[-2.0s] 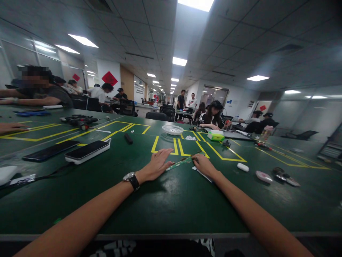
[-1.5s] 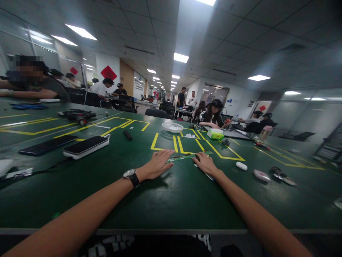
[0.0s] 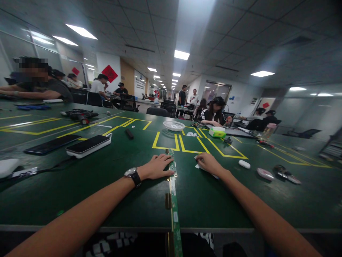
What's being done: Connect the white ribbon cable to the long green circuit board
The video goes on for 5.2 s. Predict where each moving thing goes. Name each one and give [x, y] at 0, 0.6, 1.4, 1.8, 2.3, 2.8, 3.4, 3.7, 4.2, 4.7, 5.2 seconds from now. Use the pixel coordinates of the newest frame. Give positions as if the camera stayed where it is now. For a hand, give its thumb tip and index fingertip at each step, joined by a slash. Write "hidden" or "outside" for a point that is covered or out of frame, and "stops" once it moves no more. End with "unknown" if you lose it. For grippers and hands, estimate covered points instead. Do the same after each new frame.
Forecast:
long green circuit board: [173, 193] [171, 192] [169, 192] [168, 192] [168, 192] [168, 191] [169, 191] [170, 187] [183, 155] [183, 155] [179, 166]
white ribbon cable: [205, 171] [186, 174] [186, 174] [187, 174] [188, 173] [189, 174] [190, 175] [191, 175] [210, 172] stops
right hand: [199, 160]/[195, 162] [183, 168]/[175, 167] [185, 170]/[174, 168] [187, 168]/[176, 167] [190, 166]/[180, 168] [190, 168]/[179, 168] [186, 166]/[177, 166] [186, 165]/[175, 165] [202, 156]/[201, 153] [200, 155]/[200, 155] [192, 160]/[187, 158]

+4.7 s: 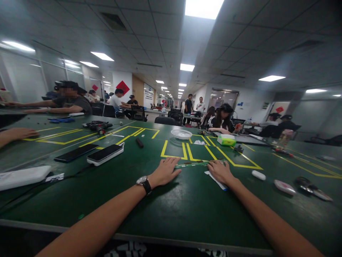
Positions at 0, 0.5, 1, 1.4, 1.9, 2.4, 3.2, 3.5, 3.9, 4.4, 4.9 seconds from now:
long green circuit board: [191, 164] [187, 176] [182, 202] [183, 201] [183, 201] [183, 201] [178, 202] [177, 200] [195, 164] stops
white ribbon cable: [216, 181] [216, 181] [216, 182] [201, 187] [198, 189] [196, 189] [197, 189] [201, 194] [219, 179] stops
left hand: [181, 170]/[182, 159] [181, 169]/[183, 160] [182, 184]/[183, 167] [183, 183]/[182, 167] unknown
right hand: [209, 165]/[208, 164] [200, 169]/[195, 167] [207, 167]/[204, 167] [196, 177]/[189, 177] [195, 180]/[186, 180] [194, 181]/[186, 180] [195, 182]/[184, 181] [191, 180]/[178, 180] [210, 165]/[206, 165] [207, 165]/[209, 164] [207, 163]/[206, 164]

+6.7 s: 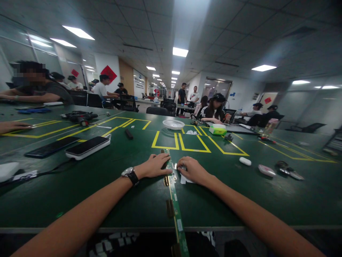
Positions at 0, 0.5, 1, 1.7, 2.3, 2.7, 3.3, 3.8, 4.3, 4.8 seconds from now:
long green circuit board: [173, 192] [171, 193] [171, 193] [172, 167] [184, 156] [184, 156] [184, 156] [185, 157] [183, 157] [174, 188]
white ribbon cable: [185, 179] [186, 179] [188, 179] [192, 166] stops
left hand: [173, 171]/[172, 157] [174, 173]/[175, 158] [174, 173]/[175, 159] [170, 158]/[172, 151] [172, 163]/[176, 153] [173, 165]/[176, 156] [173, 167]/[177, 157] [173, 167]/[177, 157] [173, 165]/[176, 156] [174, 173]/[176, 159]
right hand: [180, 169]/[177, 170] [178, 169]/[176, 170] [178, 169]/[176, 170] [190, 158]/[188, 158] [195, 154]/[197, 152] [194, 155]/[198, 152] [193, 156]/[197, 151] [193, 155]/[197, 150] [193, 155]/[192, 154] [182, 167]/[177, 163]

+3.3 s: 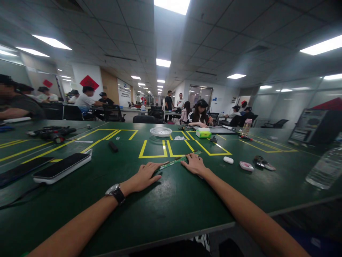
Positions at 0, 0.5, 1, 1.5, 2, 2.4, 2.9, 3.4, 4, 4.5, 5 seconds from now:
long green circuit board: [173, 162] [173, 164] [172, 164] [163, 197] [164, 198] [165, 199] [163, 200] [161, 201] [160, 200] [160, 181] [173, 162]
white ribbon cable: [181, 172] [181, 172] [181, 172] [181, 172] [183, 178] [176, 182] [174, 182] [175, 183] [174, 183] [182, 170] [182, 170]
left hand: [161, 175]/[165, 164] [161, 176]/[165, 165] [161, 173]/[164, 164] [163, 181]/[164, 167] [163, 180]/[163, 166] [163, 180]/[164, 167] [163, 181]/[165, 168] [163, 182]/[166, 169] [163, 182]/[166, 168] [159, 168]/[161, 157] [160, 171]/[163, 160]
right hand: [181, 161]/[185, 156] [181, 161]/[185, 155] [181, 160]/[180, 159] [170, 174]/[165, 171] [177, 169]/[175, 170] [170, 172]/[167, 173] [168, 173]/[166, 174] [168, 174]/[165, 174] [168, 173]/[165, 174] [179, 163]/[174, 164] [185, 158]/[187, 157]

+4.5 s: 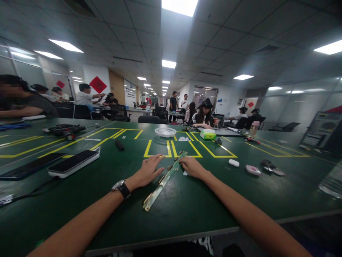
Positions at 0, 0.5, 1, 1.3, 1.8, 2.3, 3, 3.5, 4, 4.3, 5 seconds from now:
long green circuit board: [165, 181] [177, 163] [178, 163] [172, 172] [171, 199] [172, 201] [171, 200] [169, 201] [169, 201] [169, 200] [178, 159]
white ribbon cable: [185, 173] [185, 173] [185, 173] [185, 175] [185, 178] [184, 179] [180, 183] [181, 183] [182, 184] [182, 184] [197, 176]
left hand: [164, 168]/[166, 157] [164, 171]/[167, 161] [165, 171]/[168, 161] [166, 170]/[168, 161] [167, 183]/[169, 167] [167, 182]/[169, 168] [167, 182]/[170, 169] [168, 182]/[171, 170] [168, 182]/[171, 168] [166, 169]/[167, 159] [166, 171]/[169, 161]
right hand: [183, 164]/[178, 165] [190, 159]/[191, 158] [190, 158]/[189, 158] [184, 164]/[182, 163] [183, 164]/[180, 165] [181, 170]/[179, 171] [173, 174]/[172, 175] [173, 175]/[172, 177] [174, 175]/[172, 175] [176, 173]/[165, 176] [190, 159]/[190, 160]

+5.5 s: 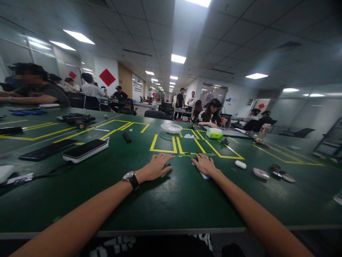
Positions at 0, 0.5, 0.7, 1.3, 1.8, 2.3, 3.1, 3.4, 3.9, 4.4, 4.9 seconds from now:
long green circuit board: [183, 156] [182, 155] [172, 167] [172, 194] [172, 194] [172, 195] [170, 194] [171, 194] [182, 159] stops
white ribbon cable: [205, 176] [205, 176] [205, 176] [201, 169] [186, 178] [185, 178] [186, 179] [187, 179] [200, 169] stops
left hand: [172, 167]/[176, 158] [171, 163]/[174, 156] [170, 161]/[173, 154] [172, 176]/[173, 162] [172, 176]/[173, 163] [173, 177]/[175, 164] [174, 176]/[177, 161] [173, 175]/[176, 156] [170, 162]/[172, 151] [171, 165]/[173, 153] [171, 163]/[173, 153]
right hand: [192, 158]/[195, 154] [189, 157]/[189, 155] [184, 164]/[180, 160] [198, 159]/[197, 160] [179, 169]/[177, 170] [177, 169]/[175, 170] [177, 170]/[175, 168] [179, 169]/[172, 170] [196, 156]/[196, 158] [195, 157]/[199, 156] [197, 155]/[197, 155]

